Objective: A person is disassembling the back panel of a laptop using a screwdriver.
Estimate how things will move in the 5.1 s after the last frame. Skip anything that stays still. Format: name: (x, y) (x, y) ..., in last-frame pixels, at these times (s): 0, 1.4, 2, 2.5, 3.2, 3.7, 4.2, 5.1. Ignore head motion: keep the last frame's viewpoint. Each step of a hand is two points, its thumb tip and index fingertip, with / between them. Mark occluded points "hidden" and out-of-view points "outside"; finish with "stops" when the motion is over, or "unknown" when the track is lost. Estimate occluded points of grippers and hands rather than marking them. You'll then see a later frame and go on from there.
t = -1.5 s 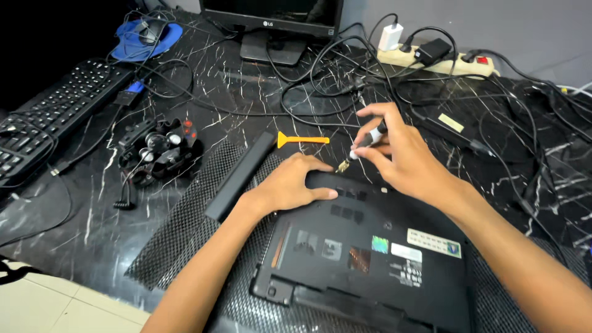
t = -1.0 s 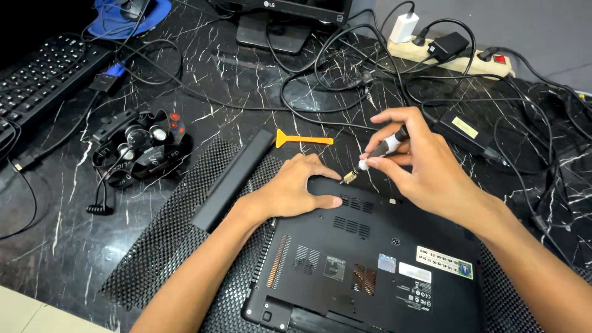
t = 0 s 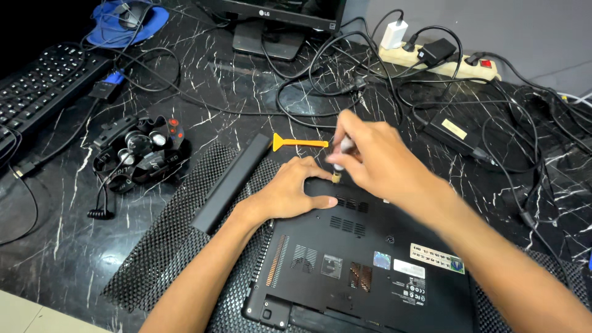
black and white precision screwdriver: (343, 154) (346, 156) (348, 157) (343, 157) (349, 155) (348, 156) (350, 153) (381, 163)
left hand: (336, 205)/(337, 182) (331, 204)/(333, 179) (330, 204)/(333, 180) (332, 207)/(332, 182) (331, 206)/(332, 182) (337, 204)/(337, 176) (333, 171)/(344, 166) (327, 146)/(331, 145)
right hand: (335, 163)/(337, 160) (337, 159)/(350, 143) (335, 154)/(350, 142) (332, 170)/(337, 153) (336, 165)/(347, 145) (342, 168)/(343, 150) (342, 169)/(345, 148) (361, 171)/(378, 151)

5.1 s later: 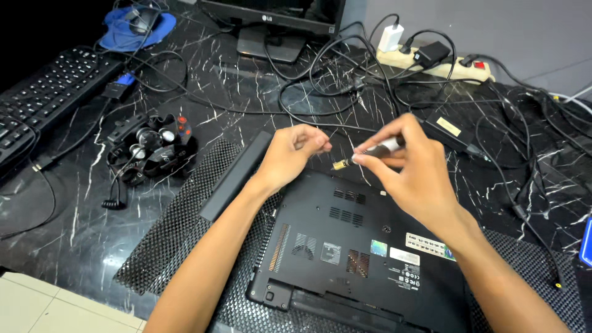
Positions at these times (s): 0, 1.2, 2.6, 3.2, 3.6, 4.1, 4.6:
black and white precision screwdriver: (375, 152) (396, 160) (324, 136) (297, 132) (298, 132) (291, 129) (291, 130)
left hand: (325, 140)/(330, 139) (322, 152)/(315, 148) (281, 174)/(294, 153) (291, 178)/(288, 156) stops
right hand: (357, 160)/(372, 141) (389, 159)/(442, 163) (315, 145)/(322, 108) (292, 143)/(288, 125) (287, 142)/(298, 120) (279, 144)/(282, 122) (281, 144)/(285, 120)

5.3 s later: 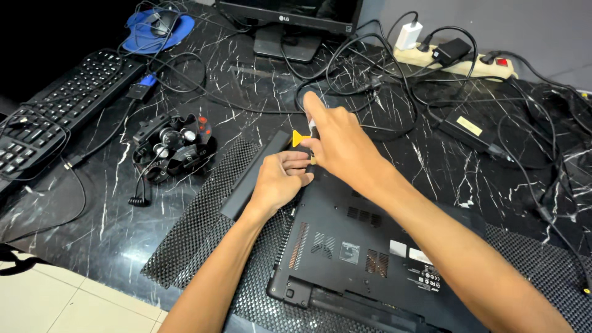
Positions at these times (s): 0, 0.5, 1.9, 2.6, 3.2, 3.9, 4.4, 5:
black and white precision screwdriver: (313, 131) (320, 135) (319, 137) (319, 138) (318, 136) (320, 136) (334, 136) (453, 178)
left hand: (313, 178)/(306, 157) (312, 178)/(305, 156) (313, 178)/(307, 156) (314, 178)/(307, 157) (313, 178)/(306, 156) (308, 167)/(312, 159) (323, 169)/(320, 150) (383, 193)/(397, 189)
right hand: (305, 148)/(307, 125) (309, 141)/(324, 121) (309, 152)/(312, 130) (308, 146)/(321, 127) (305, 148)/(317, 127) (306, 151)/(315, 126) (316, 151)/(331, 124) (447, 169)/(458, 165)

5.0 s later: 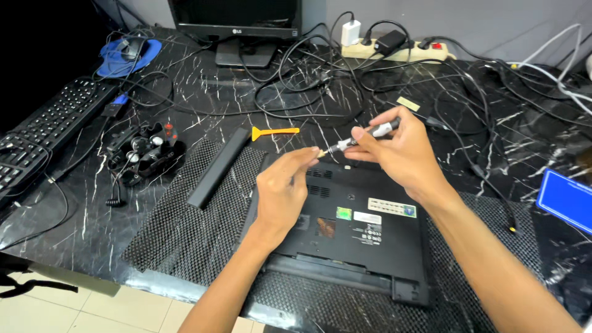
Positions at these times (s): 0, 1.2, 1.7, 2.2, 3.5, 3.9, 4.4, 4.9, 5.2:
black and white precision screwdriver: (362, 138) (461, 170) (477, 179) (485, 182) (380, 135) (366, 136) stops
left hand: (311, 159)/(318, 153) (381, 168)/(378, 167) (393, 174)/(371, 180) (385, 168)/(366, 177) (357, 190)/(358, 166) stops
right hand: (351, 129)/(369, 128) (473, 164)/(494, 161) (481, 176)/(523, 178) (489, 180)/(531, 182) (374, 142)/(374, 112) (360, 146)/(358, 142) (360, 145)/(362, 130) (351, 146)/(357, 130) (358, 145)/(363, 135)

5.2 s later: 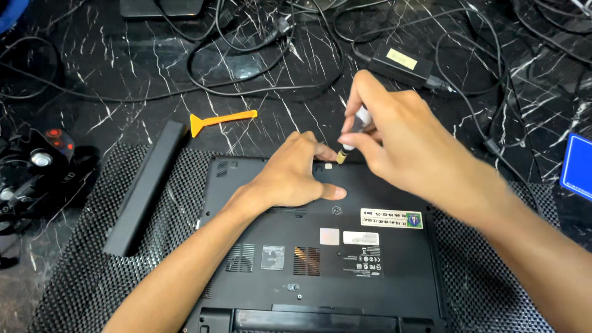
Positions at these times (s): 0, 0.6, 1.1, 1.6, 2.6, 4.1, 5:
black and white precision screwdriver: (355, 128) (356, 134) (357, 134) (350, 138) hidden (477, 115) (478, 124)
left hand: (343, 200)/(339, 163) (342, 199)/(340, 163) (344, 199)/(340, 161) (344, 199)/(338, 163) (335, 201)/(327, 162) (385, 162)/(383, 133) (430, 127)/(430, 125)
right hand: (346, 146)/(353, 132) (332, 145)/(361, 117) (333, 144)/(358, 119) (348, 150)/(347, 143) (387, 150)/(376, 134) (458, 126)/(499, 96) (473, 126)/(493, 118)

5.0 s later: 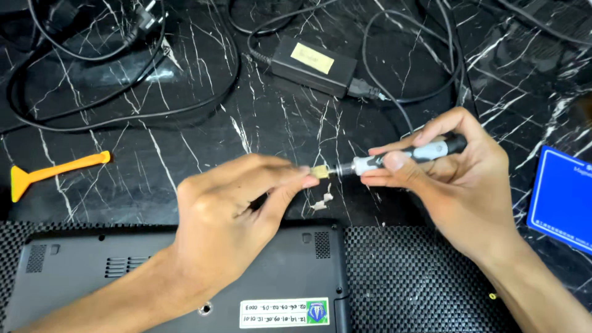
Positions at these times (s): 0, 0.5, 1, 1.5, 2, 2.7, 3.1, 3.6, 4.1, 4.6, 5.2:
black and white precision screwdriver: (393, 160) (397, 157) (412, 169) (418, 182) (418, 181) (409, 186) (408, 171) (390, 192) (379, 220) (350, 217) (336, 211)
left hand: (310, 181)/(311, 176) (282, 162)/(289, 171) (277, 184)/(242, 168) (270, 184)/(223, 176) (274, 208)/(224, 223) (264, 233)/(228, 237) (281, 262)/(251, 210) (346, 298)/(335, 216) (341, 287)/(330, 220) (336, 287)/(327, 217) (335, 278)/(324, 213)
right hand: (386, 164)/(413, 151) (403, 159)/(429, 140) (430, 176)/(487, 169) (443, 188)/(510, 186) (443, 189)/(509, 182) (434, 188)/(488, 184) (428, 173)/(476, 128) (380, 201)/(406, 126) (367, 237)/(375, 162) (319, 229)/(366, 197) (304, 211)/(343, 188)

